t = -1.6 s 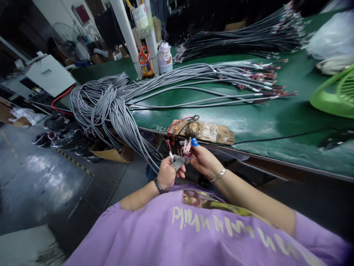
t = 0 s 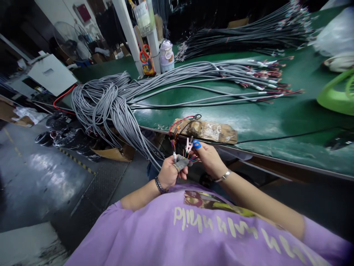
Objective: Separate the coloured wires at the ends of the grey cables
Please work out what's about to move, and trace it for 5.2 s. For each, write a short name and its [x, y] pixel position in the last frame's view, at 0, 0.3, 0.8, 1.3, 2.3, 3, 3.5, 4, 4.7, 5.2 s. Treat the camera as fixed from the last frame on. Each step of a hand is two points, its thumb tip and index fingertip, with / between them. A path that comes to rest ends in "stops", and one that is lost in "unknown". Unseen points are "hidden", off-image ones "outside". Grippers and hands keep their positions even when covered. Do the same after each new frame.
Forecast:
grey cable with coloured wire ends: [176, 159] [178, 159] [177, 162] [176, 158] [181, 165] [178, 160] [178, 156] [177, 158] [177, 161] [177, 157]
left hand: [188, 158]/[185, 165] [189, 158]/[185, 164] [188, 161]/[184, 167] [187, 156]/[184, 162] [194, 169]/[187, 173] [189, 159]/[185, 165] [190, 156]/[187, 161] [188, 156]/[186, 161] [189, 160]/[185, 166] [186, 155]/[184, 160]
right hand: [192, 141]/[190, 150] [195, 134]/[186, 145] [195, 135]/[186, 145] [194, 138]/[186, 148] [186, 161]/[189, 162] [192, 139]/[186, 149] [195, 137]/[188, 148] [194, 137]/[189, 147] [192, 137]/[188, 144] [191, 136]/[187, 145]

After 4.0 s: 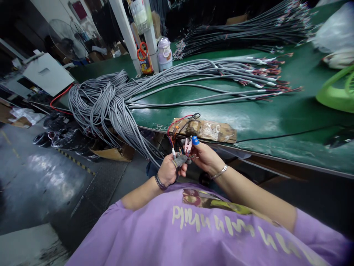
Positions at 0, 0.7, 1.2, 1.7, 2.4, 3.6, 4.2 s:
left hand: [187, 156]/[185, 161] [188, 160]/[184, 166] [185, 155]/[183, 160] [184, 158]/[182, 163] [191, 166]/[185, 171] [182, 158]/[182, 163] [184, 161]/[181, 166]
right hand: [193, 137]/[187, 147] [191, 137]/[187, 144] [190, 136]/[186, 145] [195, 133]/[185, 144] [189, 158]/[190, 162] [184, 159]/[188, 159] [183, 158]/[184, 158]

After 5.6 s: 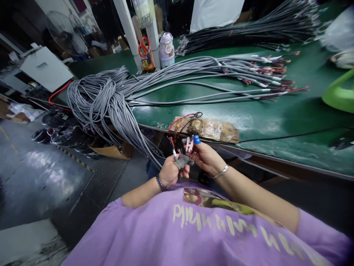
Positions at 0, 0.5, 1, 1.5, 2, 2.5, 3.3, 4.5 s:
left hand: [189, 157]/[188, 163] [187, 160]/[186, 166] [186, 155]/[187, 162] [184, 158]/[184, 165] [184, 154]/[184, 160] [184, 156]/[184, 162] [185, 162]/[183, 167] [182, 157]/[182, 162]
right hand: [193, 136]/[187, 144] [193, 135]/[187, 143] [193, 137]/[188, 142] [194, 135]/[188, 143] [194, 137]/[187, 146] [195, 134]/[188, 143] [184, 160]/[188, 161] [198, 141]/[193, 148]

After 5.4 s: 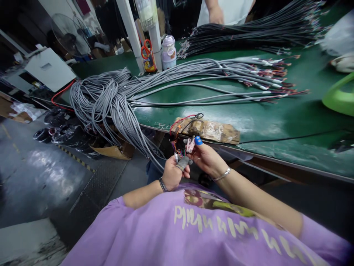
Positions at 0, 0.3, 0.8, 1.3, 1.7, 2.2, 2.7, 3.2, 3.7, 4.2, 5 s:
left hand: [189, 156]/[186, 163] [186, 159]/[186, 165] [182, 156]/[182, 160] [187, 154]/[185, 160] [184, 157]/[182, 162] [184, 159]/[182, 164] [184, 160]/[182, 164] [186, 162]/[184, 166] [186, 156]/[184, 160] [190, 162]/[183, 166] [187, 164]/[184, 167]
right hand: [194, 137]/[189, 145] [196, 135]/[189, 143] [191, 138]/[190, 146] [193, 140]/[190, 143] [197, 137]/[190, 143] [186, 159]/[189, 160] [184, 158]/[186, 159] [185, 158]/[188, 161] [195, 139]/[191, 149] [195, 135]/[189, 144] [186, 163]/[182, 160]

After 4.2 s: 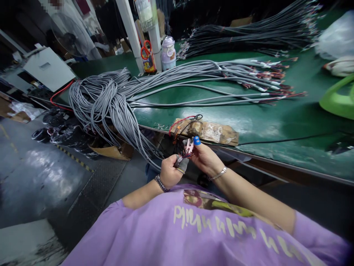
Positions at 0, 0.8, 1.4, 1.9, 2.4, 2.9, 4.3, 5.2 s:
left hand: [189, 162]/[182, 167] [186, 165]/[183, 168] [184, 164]/[181, 168] [182, 162]/[180, 166] [182, 157]/[178, 161] [185, 163]/[183, 165] [185, 160]/[183, 164] [187, 164]/[186, 169]
right hand: [194, 136]/[188, 145] [185, 164]/[181, 161] [183, 160]/[185, 162] [185, 160]/[185, 160] [192, 142]/[192, 152] [193, 135]/[187, 143] [196, 138]/[187, 147] [186, 160]/[189, 162]

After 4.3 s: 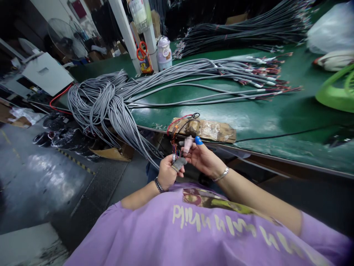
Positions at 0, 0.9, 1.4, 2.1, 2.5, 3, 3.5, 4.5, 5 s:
grey cable with coloured wire ends: [175, 160] [177, 161] [185, 168] [185, 167] [184, 167] [183, 166] [181, 165] [180, 165] [182, 160]
left hand: [184, 159]/[182, 163] [185, 163]/[185, 168] [191, 173]/[193, 175] [194, 169]/[192, 173] [196, 170]/[191, 172] [195, 170]/[189, 171] [190, 166]/[188, 172] [188, 165]/[186, 173] [189, 161]/[189, 167]
right hand: [194, 137]/[185, 146] [184, 159]/[188, 161] [190, 166]/[189, 165] [194, 165]/[191, 165] [193, 162]/[190, 163] [188, 163]/[189, 165] [187, 163]/[187, 161] [200, 149]/[196, 159] [187, 142]/[187, 151]

